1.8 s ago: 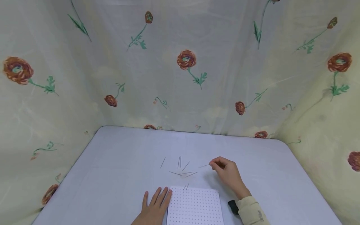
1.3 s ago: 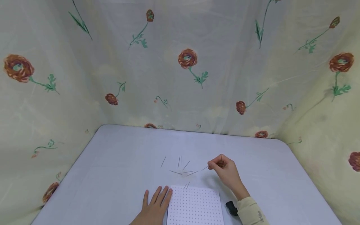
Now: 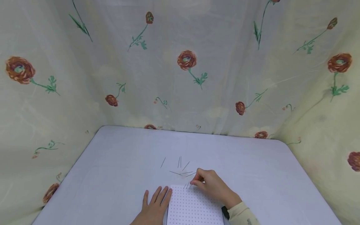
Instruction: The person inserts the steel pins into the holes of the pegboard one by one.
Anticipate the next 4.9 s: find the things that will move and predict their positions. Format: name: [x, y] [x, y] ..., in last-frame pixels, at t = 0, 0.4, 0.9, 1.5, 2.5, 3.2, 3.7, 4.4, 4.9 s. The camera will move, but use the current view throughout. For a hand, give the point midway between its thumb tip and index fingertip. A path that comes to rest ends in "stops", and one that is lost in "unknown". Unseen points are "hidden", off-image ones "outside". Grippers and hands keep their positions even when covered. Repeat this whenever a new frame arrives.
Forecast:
right hand: [196, 179] [195, 180] [194, 181] [193, 182] [204, 166] [201, 167] [200, 168] stops

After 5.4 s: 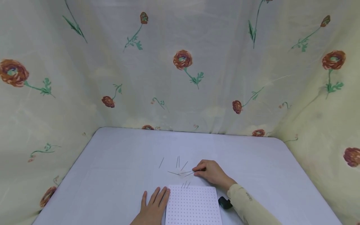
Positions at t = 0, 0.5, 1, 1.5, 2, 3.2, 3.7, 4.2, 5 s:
steel pin: [190, 174] [189, 175] [189, 175] [191, 174] [193, 171] [202, 169] [201, 169] [198, 170] [195, 172]
right hand: [196, 168] [197, 170] [198, 170] [200, 168] [201, 166] [206, 160] [207, 158] [204, 159] [201, 162]

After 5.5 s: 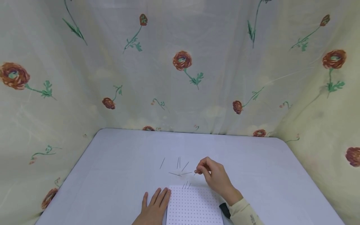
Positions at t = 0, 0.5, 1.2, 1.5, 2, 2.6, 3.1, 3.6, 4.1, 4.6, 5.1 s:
steel pin: [194, 175] [195, 175] [193, 182] stops
right hand: [201, 164] [201, 165] [199, 170] [198, 173] [196, 175] [195, 176] [194, 178] [194, 179] [194, 179] [201, 171] [204, 167]

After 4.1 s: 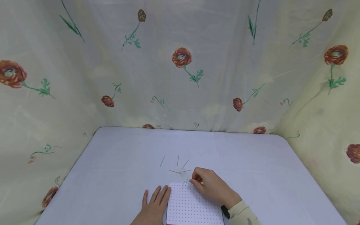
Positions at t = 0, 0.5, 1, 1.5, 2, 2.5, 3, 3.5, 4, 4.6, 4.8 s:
right hand: [194, 176] [201, 169] [204, 165] [201, 163] [199, 165] [196, 165] [196, 165] [194, 165] stops

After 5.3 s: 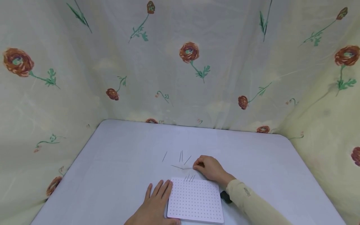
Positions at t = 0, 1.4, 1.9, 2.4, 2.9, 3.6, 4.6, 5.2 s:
steel pin: [188, 168] [195, 166] [197, 167] [198, 175] [197, 178] stops
right hand: [196, 164] [202, 157] [204, 157] [204, 164] [201, 169] [199, 171] stops

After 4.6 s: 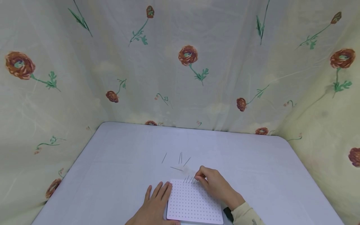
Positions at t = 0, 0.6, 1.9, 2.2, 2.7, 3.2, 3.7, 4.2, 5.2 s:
right hand: [198, 174] [197, 174] [200, 154] [199, 155] [196, 156] stops

